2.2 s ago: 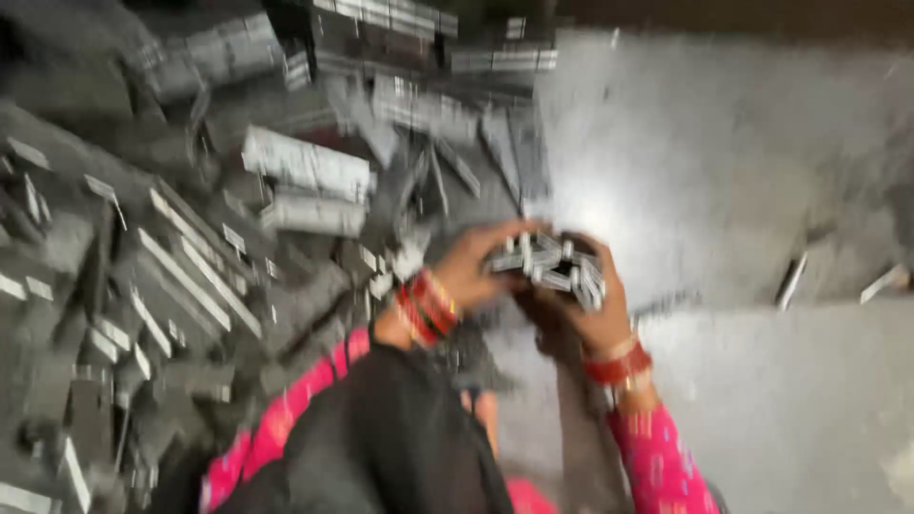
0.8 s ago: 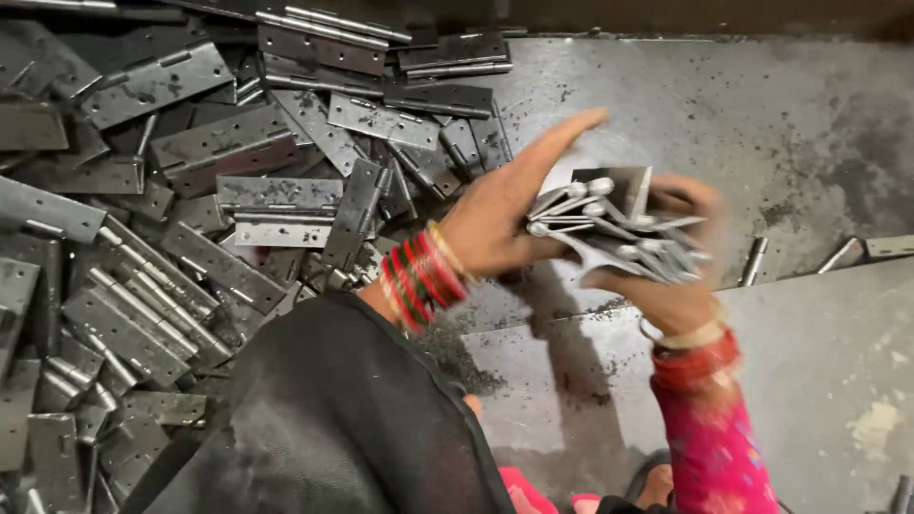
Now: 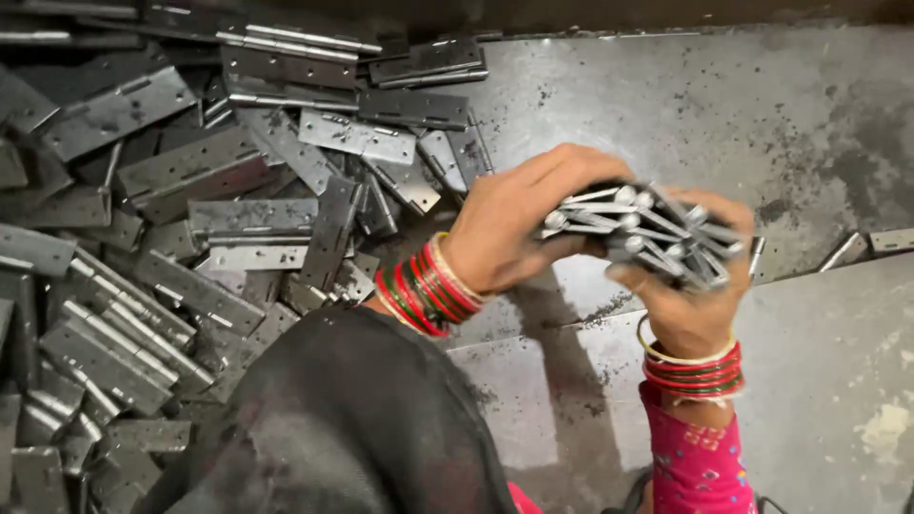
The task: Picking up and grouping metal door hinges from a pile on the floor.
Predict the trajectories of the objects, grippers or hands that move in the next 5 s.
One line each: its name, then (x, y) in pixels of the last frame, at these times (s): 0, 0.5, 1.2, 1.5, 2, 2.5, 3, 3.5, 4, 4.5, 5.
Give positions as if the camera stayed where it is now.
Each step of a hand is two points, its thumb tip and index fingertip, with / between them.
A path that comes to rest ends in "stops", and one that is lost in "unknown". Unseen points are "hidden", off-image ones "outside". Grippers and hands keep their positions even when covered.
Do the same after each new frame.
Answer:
bundle of steel hinges: (643, 233) (598, 212) (638, 208) (589, 238) (624, 281) outside outside hidden hidden hidden hidden
bundle of grey and reddish hinges: hidden hidden hidden hidden hidden hidden hidden hidden hidden (401, 153) (380, 143)
left hand: (586, 247)/(606, 164) (558, 231)/(577, 175) (583, 232)/(603, 172) (559, 233)/(594, 183) (641, 280)/(631, 242) (869, 484)/outside (687, 394)/(715, 350) (437, 265)/(406, 228) (415, 202)/(382, 186) (408, 185)/(400, 189) (390, 178)/(357, 166)
right hand: (599, 258)/(665, 195) (567, 235)/(590, 204) (594, 239)/(624, 206) (551, 257)/(602, 196) (658, 270)/(636, 256) outside outside (495, 151)/(516, 111) (373, 144)/(403, 85) (367, 138)/(400, 82) (330, 101)/(325, 44)

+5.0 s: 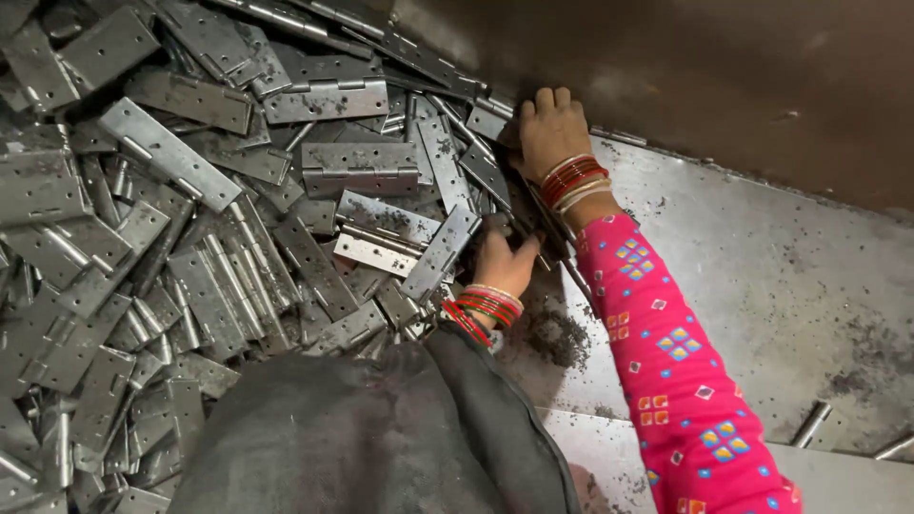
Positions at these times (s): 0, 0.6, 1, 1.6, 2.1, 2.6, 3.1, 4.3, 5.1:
bundle of grey and reddish hinges: (540, 207) (570, 209) (561, 215) (541, 223) (551, 253) (584, 267) (617, 293) (665, 317) (771, 476)
left hand: (538, 240)/(507, 217) (536, 212)/(507, 209) (565, 229)/(522, 226) (590, 230)/(560, 227) (567, 260)/(551, 245) (586, 300)/(585, 253) (607, 331)/(614, 245) (641, 303)/(670, 263) (616, 342)/(633, 323)
right hand: (512, 157)/(532, 113) (611, 192)/(623, 174) (592, 218)/(605, 205) (599, 229)/(584, 231) (580, 250)/(583, 242) (595, 289)/(615, 241) (605, 310)/(662, 248) (656, 324)/(675, 293) (796, 491)/(788, 438)

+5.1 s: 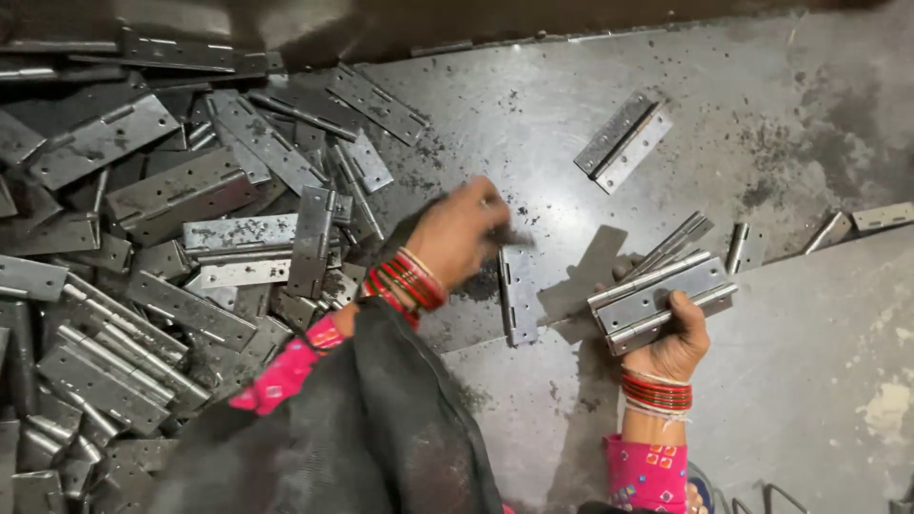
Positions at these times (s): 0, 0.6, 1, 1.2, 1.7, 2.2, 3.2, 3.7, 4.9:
bundle of grey and reddish hinges: (661, 297) (696, 299) (692, 303) (685, 294) (672, 222) (636, 188) (613, 188) (622, 173) (594, 203)
open steel hinge: (624, 141) (624, 141) (655, 142) (651, 129) hidden hidden hidden hidden hidden
folded steel hinge: (517, 294) (554, 263) hidden hidden hidden hidden hidden hidden hidden
left hand: (493, 243)/(498, 218) (553, 269)/(559, 257) (660, 134)/(658, 121) (647, 127)/(639, 109) (638, 229)/(633, 187) (587, 236)/(620, 172) (592, 202)/(587, 160) (610, 214)/(592, 133) (570, 226)/(588, 172)
right hand: (678, 299)/(668, 257) (702, 303)/(696, 268) (698, 313)/(701, 292) (691, 302)/(690, 278) (665, 246)/(681, 220) (597, 248)/(658, 159) (597, 205)/(635, 182) (621, 223)/(637, 168) (582, 230)/(609, 187)

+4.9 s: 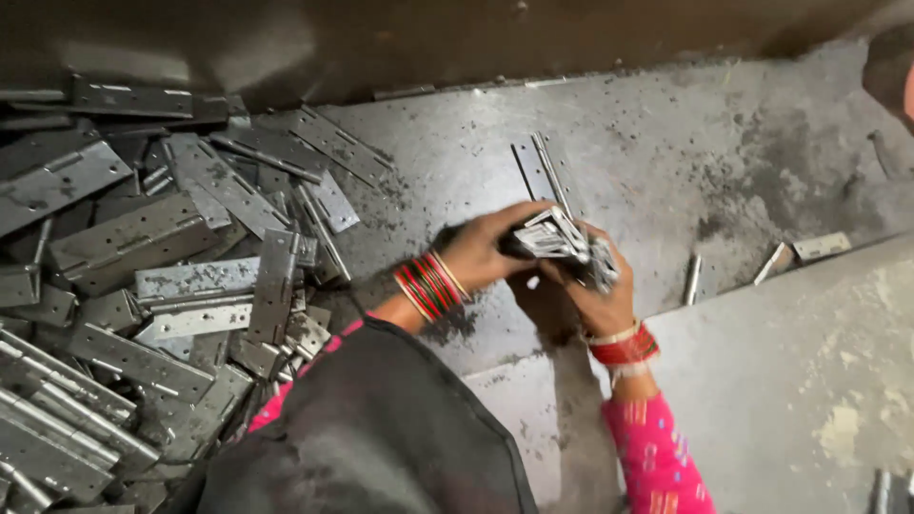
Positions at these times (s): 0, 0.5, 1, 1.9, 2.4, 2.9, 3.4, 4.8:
bundle of grey and reddish hinges: (560, 246) (560, 234) (558, 244) outside (901, 438) (901, 438) hidden hidden
open steel hinge: (543, 171) (543, 171) (543, 171) (543, 171) (543, 171) (539, 168) (521, 155) (400, 224)
left hand: (540, 257)/(556, 204) (528, 217)/(523, 189) (544, 236)/(534, 204) (800, 335)/(793, 291) (557, 296)/(558, 282) (482, 327)/(482, 313) (452, 360)/(449, 343) (229, 478)/(200, 473)
right hand: (553, 260)/(577, 218) (585, 254)/(599, 232) (566, 235)/(576, 221) outside (600, 201)/(629, 180) (532, 164)/(561, 152) (523, 151)/(543, 148) (394, 188)/(399, 194)

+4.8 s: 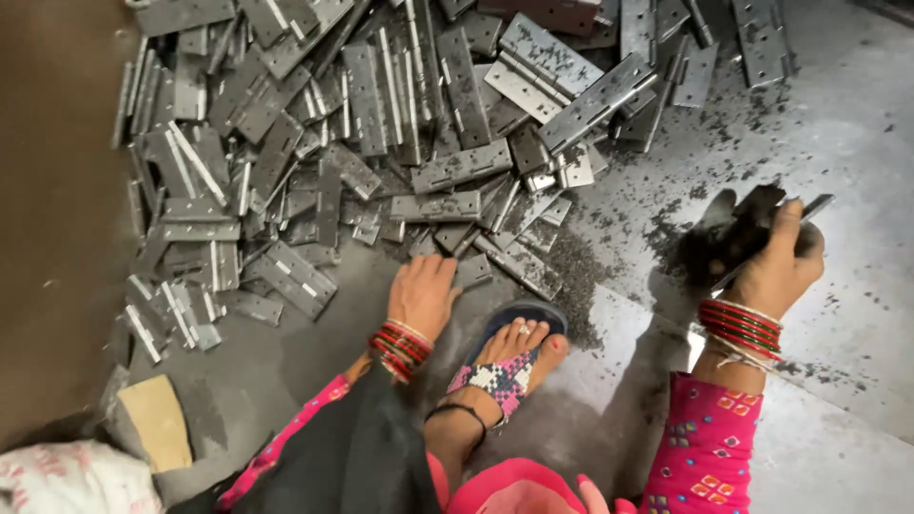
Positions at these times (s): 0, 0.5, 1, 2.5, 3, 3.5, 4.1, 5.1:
open steel hinge: (771, 243) (684, 210) (629, 214) hidden hidden hidden hidden hidden
left hand: (455, 288)/(447, 267) (441, 286)/(442, 273) (453, 286)/(450, 271) (480, 273)/(460, 241) (501, 275)/(473, 251) (493, 292)/(471, 271) (514, 246)/(517, 239) (565, 214)/(543, 203)
right hand: (803, 209)/(784, 214) (718, 174)/(696, 176) (630, 193)/(639, 187) (518, 157)/(569, 101) (519, 178)/(571, 154) (544, 202)/(589, 180) (602, 169)/(646, 158) (577, 179)/(603, 175)

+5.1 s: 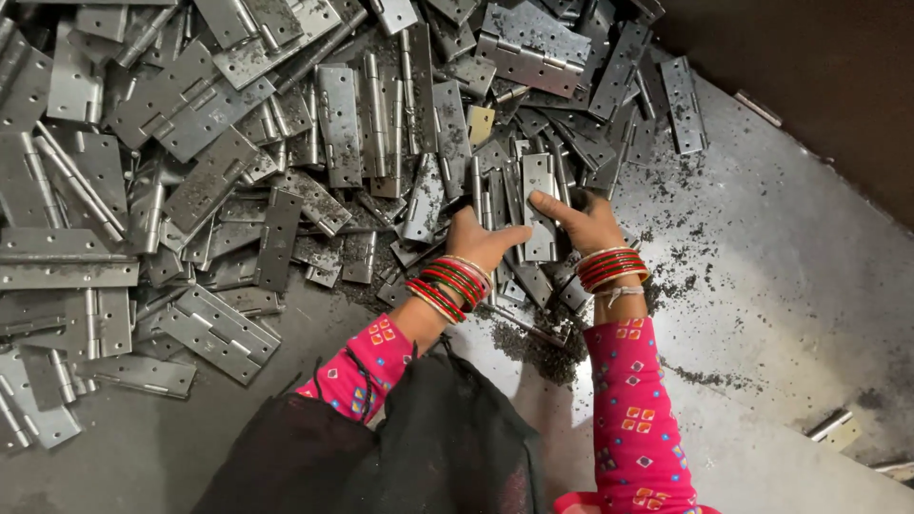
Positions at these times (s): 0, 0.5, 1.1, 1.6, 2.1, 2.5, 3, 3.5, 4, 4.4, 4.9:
bundle of folded steel hinges: (517, 211) (508, 250) (489, 310) (463, 308) (477, 294) (489, 325) (465, 314) (467, 293) (464, 379) (451, 305) (856, 390)
left hand: (526, 232)/(500, 219) (509, 265)/(486, 245) (487, 334)/(472, 283) (455, 343)/(435, 259) (466, 332)/(446, 259) (488, 367)/(463, 260) (465, 345)/(455, 275) (447, 310)/(443, 263) (445, 408)/(455, 310) (443, 336)/(432, 300) (764, 391)/(785, 321)
right hand: (539, 198)/(556, 196) (527, 247)/(545, 236) (505, 324)/(528, 279) (452, 350)/(488, 257) (455, 323)/(500, 252) (466, 372)/(525, 264) (457, 369)/(513, 274) (474, 307)/(498, 269) (457, 412)/(479, 308) (439, 330)/(465, 285) (776, 381)/(858, 359)

